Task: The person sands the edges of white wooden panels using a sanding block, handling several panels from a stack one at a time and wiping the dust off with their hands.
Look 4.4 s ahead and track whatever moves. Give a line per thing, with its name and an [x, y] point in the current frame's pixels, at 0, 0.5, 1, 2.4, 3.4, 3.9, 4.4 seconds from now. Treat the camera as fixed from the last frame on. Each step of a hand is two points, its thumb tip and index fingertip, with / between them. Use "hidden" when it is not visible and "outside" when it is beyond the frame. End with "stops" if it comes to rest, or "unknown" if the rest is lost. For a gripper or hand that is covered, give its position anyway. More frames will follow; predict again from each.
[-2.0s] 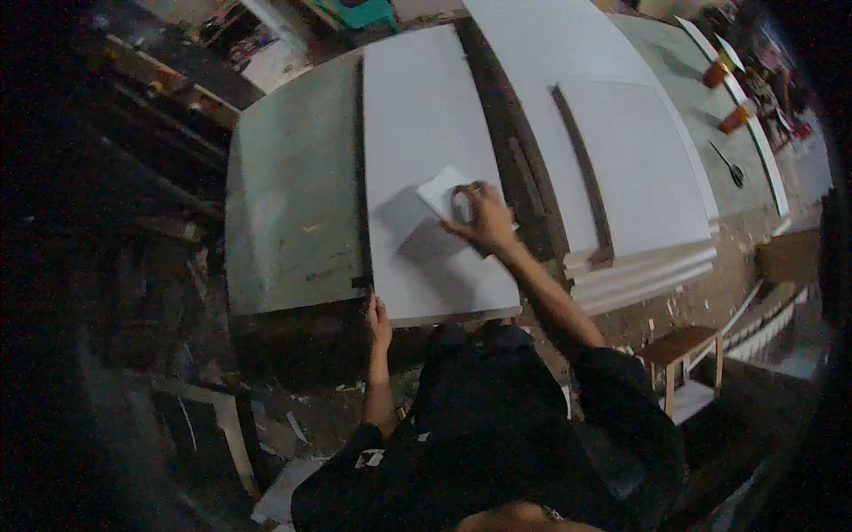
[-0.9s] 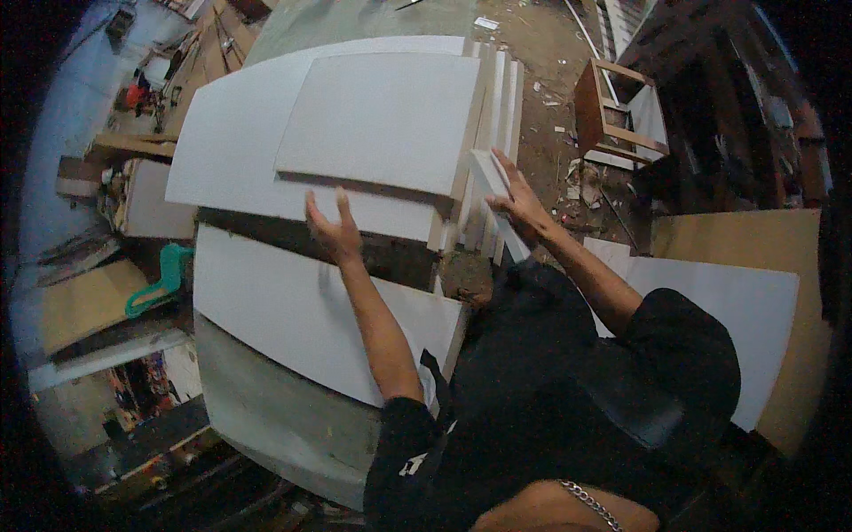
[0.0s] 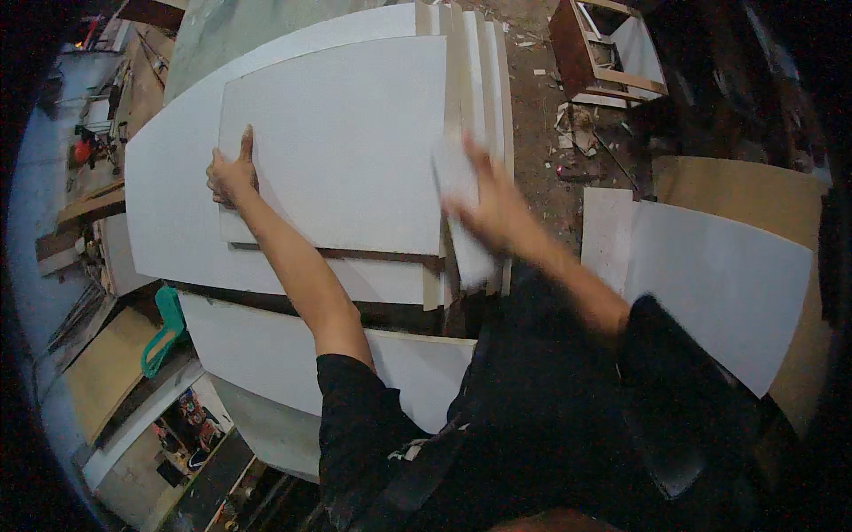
white rectangular sanding block: [462, 213] [469, 236] [540, 74] [516, 314] [512, 44] [581, 131] [511, 14]
left hand: [255, 130]/[215, 150] [256, 136]/[218, 155] [243, 140]/[201, 164] [473, 281]/[463, 272] [471, 292]/[457, 287] [481, 287]/[454, 288] [491, 270]/[461, 273]
right hand: [444, 201]/[468, 136] [446, 229]/[470, 158] [534, 52]/[532, 36] [499, 303]/[521, 254] [501, 18]/[508, 16] [596, 92]/[553, 95] outside

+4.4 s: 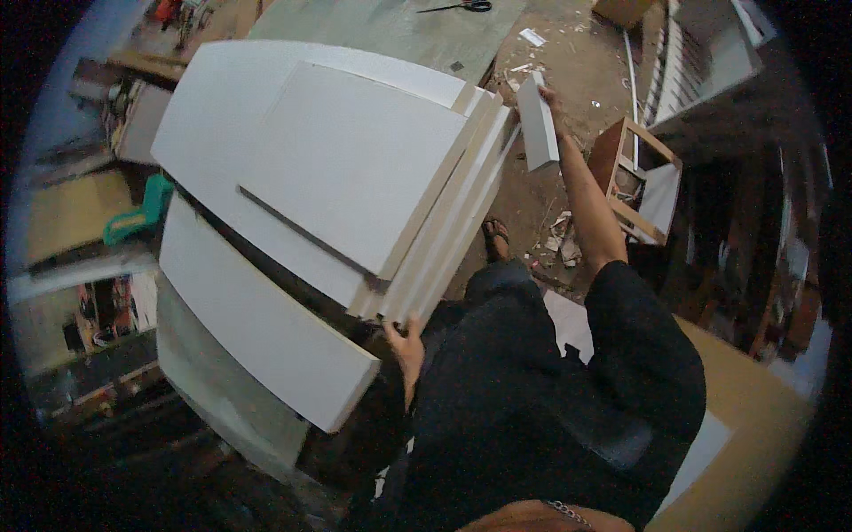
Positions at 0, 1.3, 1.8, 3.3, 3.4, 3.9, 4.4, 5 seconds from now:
white rectangular sanding block: [537, 122] [562, 180] [559, 217] [533, 131] [533, 131] [521, 126] [528, 123] [511, 131]
left hand: [411, 316]/[388, 307] [395, 315]/[389, 320] [390, 318]/[385, 320] [412, 326]/[396, 331] [408, 329]/[389, 336] [388, 324]/[370, 331] [374, 335]/[356, 351] [385, 311]/[360, 326]
right hand: [546, 89]/[529, 89] [565, 146]/[548, 149] [564, 187]/[552, 189] [541, 100]/[517, 106] [543, 101]/[518, 105] [524, 96]/[499, 101] [532, 94]/[503, 98] [518, 97]/[508, 91]

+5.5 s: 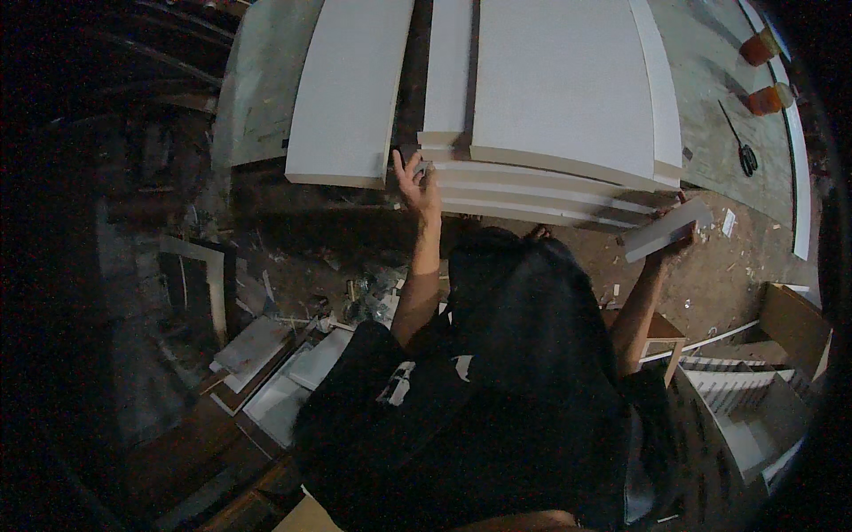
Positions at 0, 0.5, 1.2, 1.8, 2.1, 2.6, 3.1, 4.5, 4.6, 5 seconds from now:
white rectangular sanding block: [664, 230] [672, 231] [713, 250] [738, 243] [760, 258] [755, 271] [724, 252] [669, 212] [676, 223] [667, 247]
left hand: [433, 167]/[395, 152] [438, 162]/[402, 149] [455, 171]/[430, 148] [435, 174]/[426, 159] [437, 181]/[430, 168] [444, 175]/[437, 170] [429, 176]/[424, 157] [386, 134]/[384, 134] [388, 132]/[382, 133] [392, 155]/[393, 152]
right hand: [689, 226]/[682, 199] [695, 230]/[690, 207] [743, 238]/[726, 219] [764, 223]/[746, 204] [774, 251]/[783, 232] [763, 257]/[776, 241] [735, 226]/[740, 217] [702, 206]/[678, 179] [706, 214]/[683, 187] [696, 239]/[680, 212]

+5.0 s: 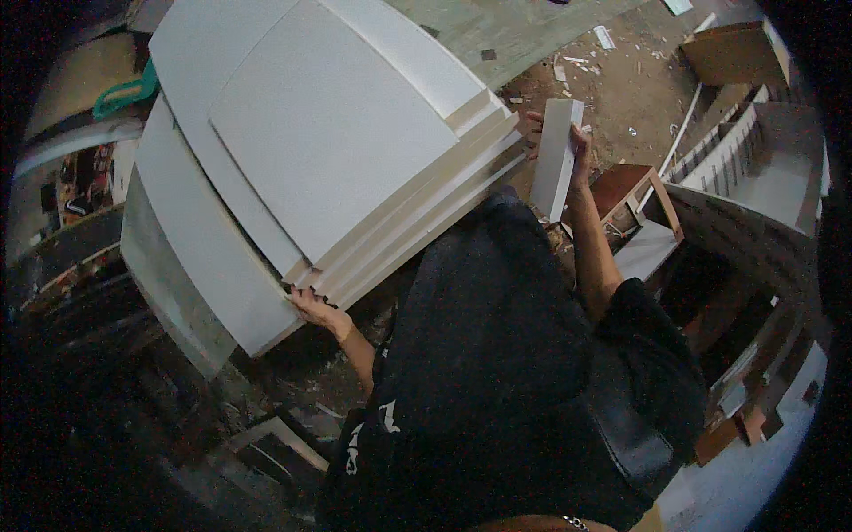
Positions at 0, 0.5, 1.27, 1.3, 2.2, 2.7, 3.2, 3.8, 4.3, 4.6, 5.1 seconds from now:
white rectangular sanding block: [556, 158] [539, 111] [555, 70] [553, 69] [541, 86] [542, 95] [561, 109] [571, 120] [527, 233] [465, 221] [480, 213]
stack of white wooden panels: [324, 130] [323, 109] [336, 103] [335, 102] [339, 117] [345, 125] [358, 135] [324, 98] stops
left hand: [294, 293]/[296, 283] [306, 276]/[306, 264] [284, 271]/[302, 252] [283, 269]/[302, 250] [289, 260]/[291, 255] [306, 258]/[299, 257] [327, 269]/[318, 267] [337, 270]/[306, 270] [299, 257]/[289, 233] [529, 127]/[531, 112] [556, 125]/[528, 131]
right hand: [576, 127]/[542, 111] [548, 72]/[520, 77] [547, 24]/[524, 30] [550, 23]/[528, 28] [536, 35]/[517, 42] [535, 48]/[511, 54] [549, 64]/[531, 67] [592, 83]/[572, 80] [551, 207]/[574, 187] [474, 189]/[514, 182] [503, 170]/[532, 175]

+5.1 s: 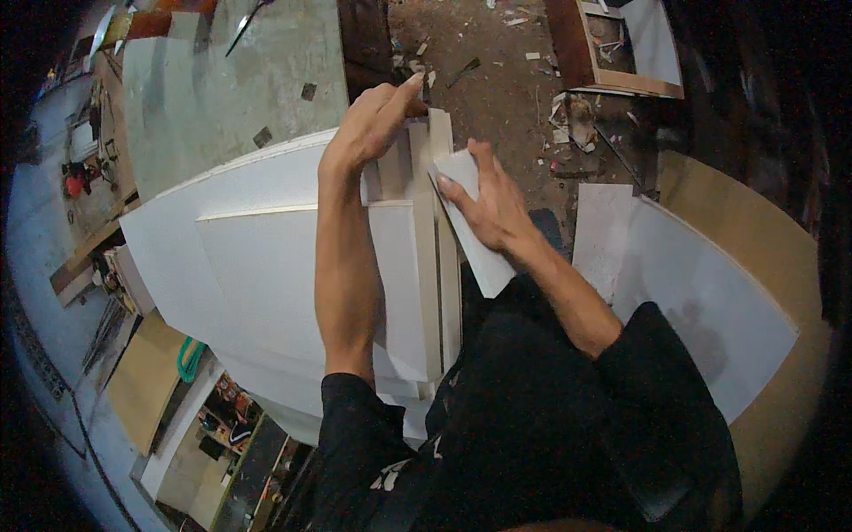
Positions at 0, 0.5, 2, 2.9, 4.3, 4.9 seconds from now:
white rectangular sanding block: [473, 223] [470, 221] [471, 217] [473, 309] [480, 279] [473, 250]
left hand: [419, 75]/[418, 103] [413, 69]/[415, 108] [435, 212]/[439, 170] [401, 97]/[376, 95] [415, 94]/[391, 104] [408, 103]/[395, 99]
right hand: [440, 172]/[475, 127] [437, 158]/[472, 132] [445, 174]/[471, 138] [444, 265]/[478, 221] [458, 256]/[485, 210] [449, 217]/[479, 175]

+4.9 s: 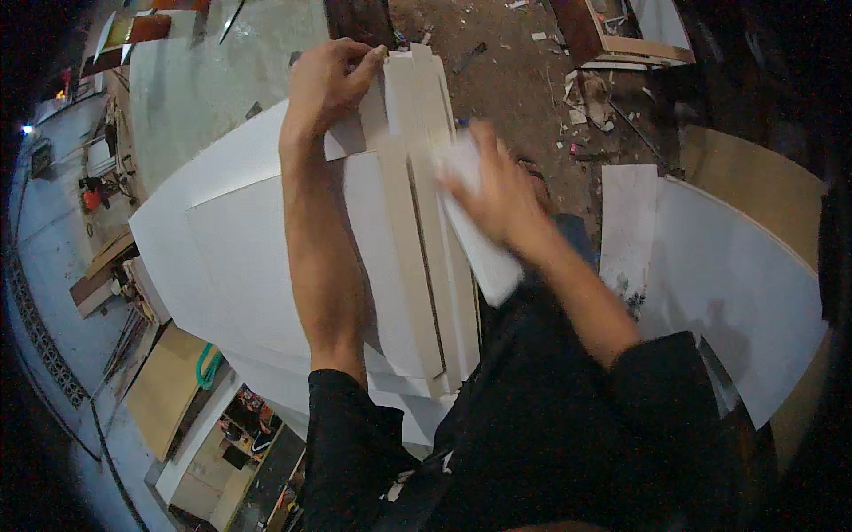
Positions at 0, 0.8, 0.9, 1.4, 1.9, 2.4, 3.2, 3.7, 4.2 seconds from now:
white rectangular sanding block: [477, 219] [468, 167] [453, 128] [471, 188] [474, 144] [501, 260] [517, 391] [510, 381] [503, 361]
left hand: [382, 50]/[371, 54] [385, 53]/[375, 56] [386, 52]/[374, 55] [388, 59]/[371, 63] [395, 34]/[375, 51] [371, 111]/[319, 66] [362, 255]/[294, 219] [423, 364]/[434, 331] [435, 363]/[431, 340]
right hand: [441, 177]/[477, 131] [427, 121]/[475, 85] [423, 90]/[472, 59] [431, 122]/[477, 92] [442, 111]/[478, 69] [478, 241]/[512, 185] [497, 374]/[520, 328] [490, 365]/[519, 320] [484, 347]/[516, 297]

